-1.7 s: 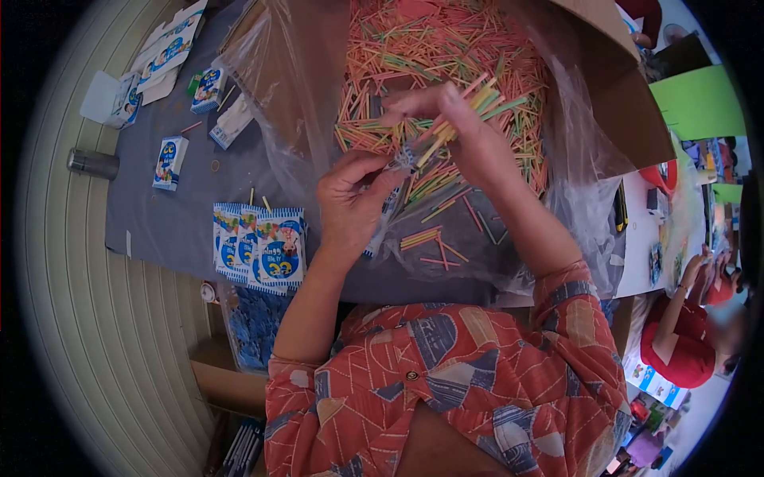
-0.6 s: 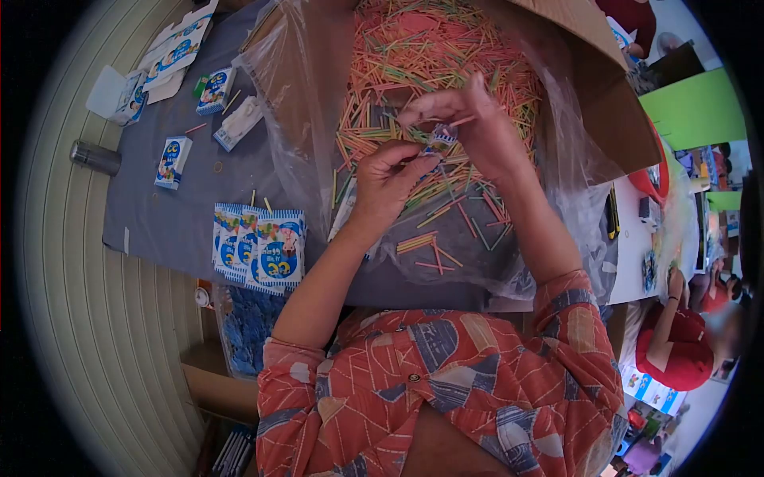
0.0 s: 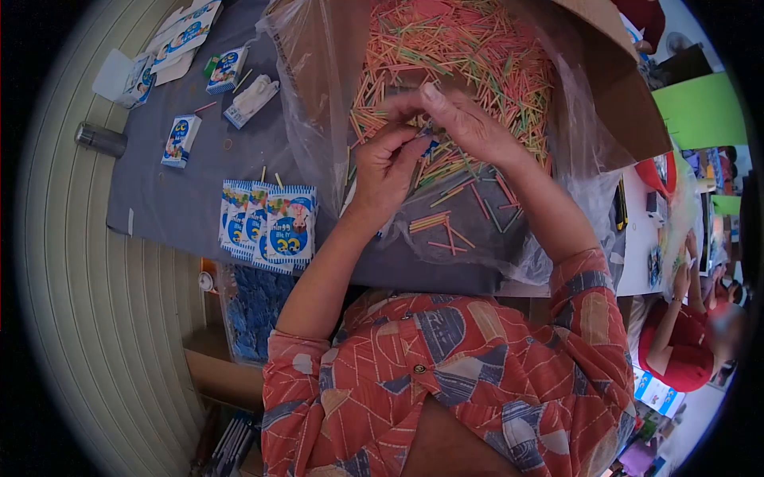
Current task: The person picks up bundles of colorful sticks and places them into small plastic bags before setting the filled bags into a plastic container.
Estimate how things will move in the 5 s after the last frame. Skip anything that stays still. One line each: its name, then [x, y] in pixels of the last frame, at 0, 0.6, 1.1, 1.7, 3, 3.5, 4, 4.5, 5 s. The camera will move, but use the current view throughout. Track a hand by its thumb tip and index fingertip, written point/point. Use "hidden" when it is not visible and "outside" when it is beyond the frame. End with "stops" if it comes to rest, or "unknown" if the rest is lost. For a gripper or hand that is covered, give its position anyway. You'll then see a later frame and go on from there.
small blue and white plastic bag: [424, 141] [408, 157] [376, 212] [256, 228] stops
small blue and white plastic bag: hidden hidden hidden [383, 183] [390, 182] [380, 185] [380, 185] [387, 186] [418, 139]
bundle of colorful sticks: hidden hidden hidden hidden hidden hidden hidden [480, 46] [510, 52]
left hand: [424, 141]/[424, 134] [399, 155]/[401, 155] [383, 227]/[379, 212] [373, 224]/[368, 199] [393, 207]/[392, 199] [391, 221]/[389, 204] [384, 221]/[386, 204] [381, 206]/[382, 196] [414, 157]/[409, 147]
right hand: [427, 82]/[392, 79] [414, 118]/[390, 105] [386, 204]/[380, 184] [450, 15]/[450, 12] [454, 54]/[453, 42] [416, 80]/[440, 62] [436, 64]/[441, 51] [474, 48]/[468, 48] [496, 28]/[463, 51]

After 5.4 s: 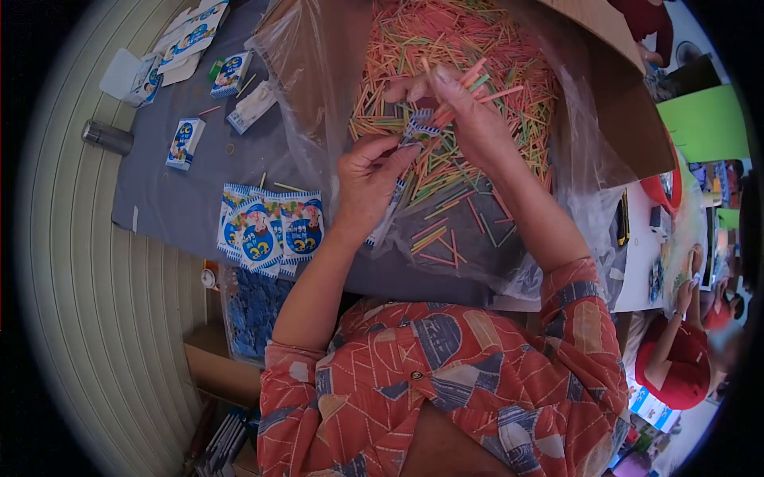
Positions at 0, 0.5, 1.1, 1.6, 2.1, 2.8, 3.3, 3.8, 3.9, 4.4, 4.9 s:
small blue and white plastic bag: [414, 134] [424, 121] [286, 221] [285, 231] stops
small blue and white plastic bag: hidden hidden [375, 199] [375, 199] [370, 195] [371, 195] [371, 199] [398, 142] [407, 136] [419, 129] [345, 210]
bundle of colorful sticks: hidden hidden hidden hidden hidden hidden [477, 54] [485, 72] [476, 84] [431, 110] hidden
left hand: [413, 155]/[411, 140] [426, 137]/[424, 124] [285, 233]/[278, 218] [386, 217]/[373, 195] [383, 228]/[379, 207] [374, 226]/[372, 209] [370, 229]/[370, 217] [390, 162]/[384, 154] [400, 156]/[394, 146] [412, 149]/[408, 131] [326, 212]/[326, 202]
right hand: [437, 74]/[412, 102] [423, 71]/[389, 70] [476, 98]/[462, 78] [416, 19]/[428, 15] [443, 26]/[449, 14] [452, 30]/[455, 21] [453, 54]/[460, 63] [497, 31]/[447, 53] [484, 43]/[423, 68] [432, 69]/[388, 76] [410, 67]/[388, 83]

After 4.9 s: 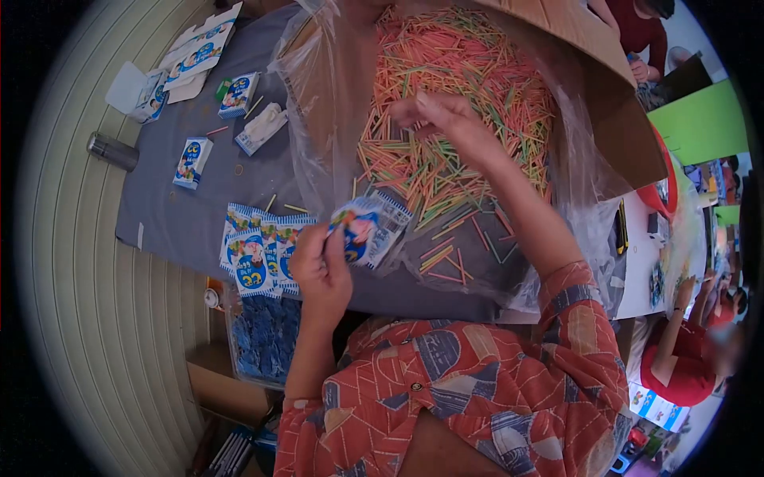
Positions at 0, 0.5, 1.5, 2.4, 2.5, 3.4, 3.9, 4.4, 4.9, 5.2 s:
small blue and white plastic bag: [355, 231] [299, 254] [299, 254] [299, 254] [299, 254] [299, 254] [299, 254] [299, 254] hidden hidden
small blue and white plastic bag: [387, 227] [387, 227] [384, 213] [418, 184] [424, 180] [435, 173] [410, 196] [339, 245] [314, 251] [314, 251]
bundle of colorful sticks: hidden hidden [472, 63] [465, 153] [469, 153] [468, 137] hidden hidden hidden hidden
left hand: [338, 234]/[338, 225] [384, 243]/[373, 222] [382, 243]/[381, 229] [416, 204]/[414, 190] [420, 197]/[419, 182] [433, 187]/[429, 175] [420, 204]/[422, 181] [342, 248]/[344, 232] [391, 246]/[382, 221] [398, 249]/[385, 225]
right hand: [418, 95]/[396, 109] [436, 41]/[438, 39] [448, 68]/[446, 71] [427, 140]/[396, 160] [430, 150]/[401, 165] [436, 132]/[408, 157] [405, 173]/[371, 176] [406, 182]/[401, 174] [401, 110]/[428, 92] [412, 66]/[434, 61]

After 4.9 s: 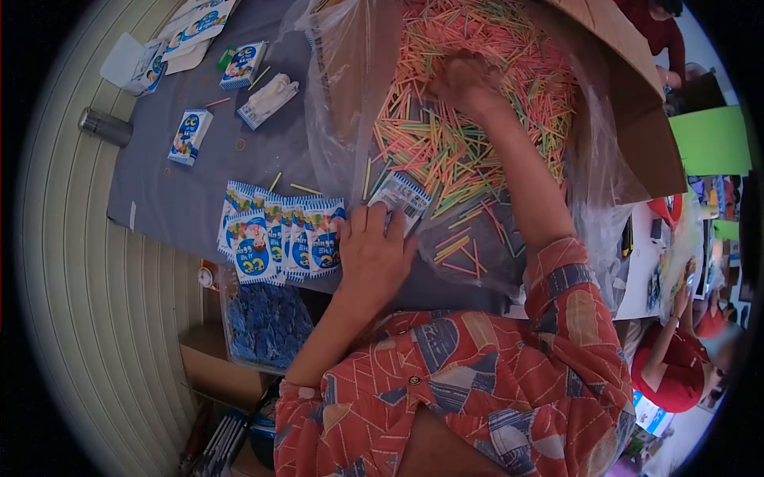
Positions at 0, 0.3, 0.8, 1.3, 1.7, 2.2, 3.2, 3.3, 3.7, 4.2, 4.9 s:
small blue and white plastic bag: [400, 200] [400, 200] [391, 205] [401, 209] [410, 211] [411, 225] [416, 218] [405, 241] [307, 232] [299, 236] [299, 236]
bundle of colorful sticks: hidden hidden hidden [484, 23] [473, 61] [509, 136] hidden hidden hidden hidden hidden
left hand: [408, 235]/[402, 209] [415, 239]/[402, 212] [406, 240]/[405, 223] [405, 243]/[405, 228] [400, 237]/[397, 227] [390, 236]/[393, 226] [414, 236]/[409, 222] [392, 258]/[391, 243] [304, 242]/[298, 225] [284, 235]/[277, 222] [403, 242]/[402, 221]
right hand: [423, 90]/[452, 74] [439, 46]/[460, 43] [429, 32]/[434, 37] [475, 27]/[477, 35] [466, 37]/[459, 52] [481, 121]/[454, 133] [423, 213]/[378, 206] [432, 193]/[387, 187] [427, 177]/[414, 176] [446, 38]/[455, 41] [411, 36]/[429, 23]

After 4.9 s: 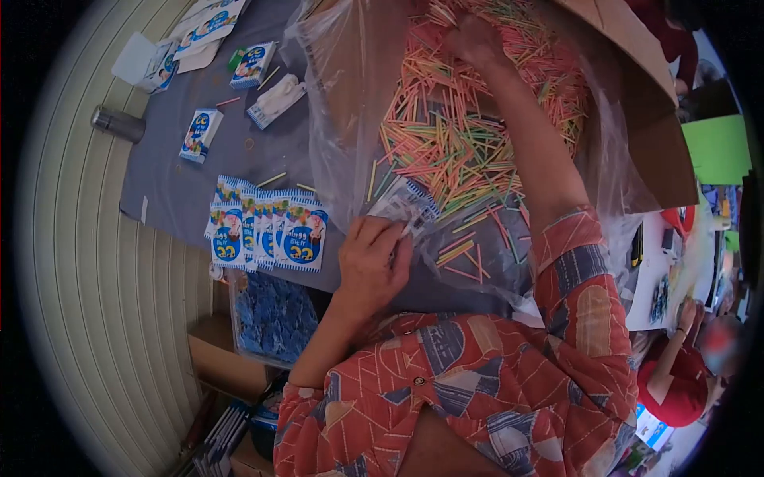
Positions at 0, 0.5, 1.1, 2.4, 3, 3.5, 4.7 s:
small blue and white plastic bag: [400, 207] [402, 210] [395, 200] [412, 202] [441, 192] [443, 167] [457, 187]
bundle of colorful sticks: [444, 17] [461, 39] [508, 118] [479, 186] [487, 191] [468, 139] hidden
left hand: [403, 245]/[403, 224] [394, 246]/[396, 220] [379, 229]/[380, 212] [410, 221]/[403, 215] [439, 213]/[437, 199] [445, 191]/[444, 182] [452, 208]/[454, 195]
right hand: [418, 35]/[437, 22] [437, 42]/[451, 28] [501, 86]/[427, 90] [462, 186]/[390, 179] [437, 192]/[395, 158] [484, 92]/[471, 61] [471, 178]/[456, 164]

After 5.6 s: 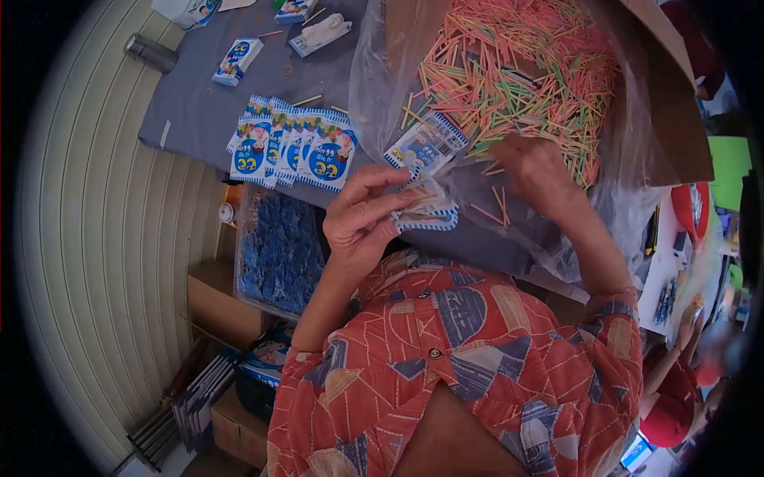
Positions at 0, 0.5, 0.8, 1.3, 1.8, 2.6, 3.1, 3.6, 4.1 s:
small blue and white plastic bag: [423, 207] [440, 195] [418, 183] [338, 149] [341, 161] stops
small blue and white plastic bag: [425, 145] [425, 145] [425, 145] [425, 145] [425, 145] [433, 144] [436, 144] [446, 142] [489, 82]
bundle of colorful sticks: hidden hidden hidden hidden hidden hidden outside [527, 18] [579, 35]
left hand: [410, 221]/[410, 195] [429, 216]/[426, 187] [415, 214]/[409, 196] [334, 145]/[326, 117] [445, 171]/[444, 147] [441, 176]/[445, 155] [424, 168]/[430, 153] [441, 151]/[440, 138] [484, 92]/[481, 83]
right hand: [504, 169]/[493, 154] [527, 186]/[515, 171] [420, 215]/[394, 177] [503, 65]/[499, 52] [503, 3]/[518, 3] [491, 27]/[497, 27] outside/[513, 1] [516, 21]/[529, 25] [567, 15]/[530, 31]

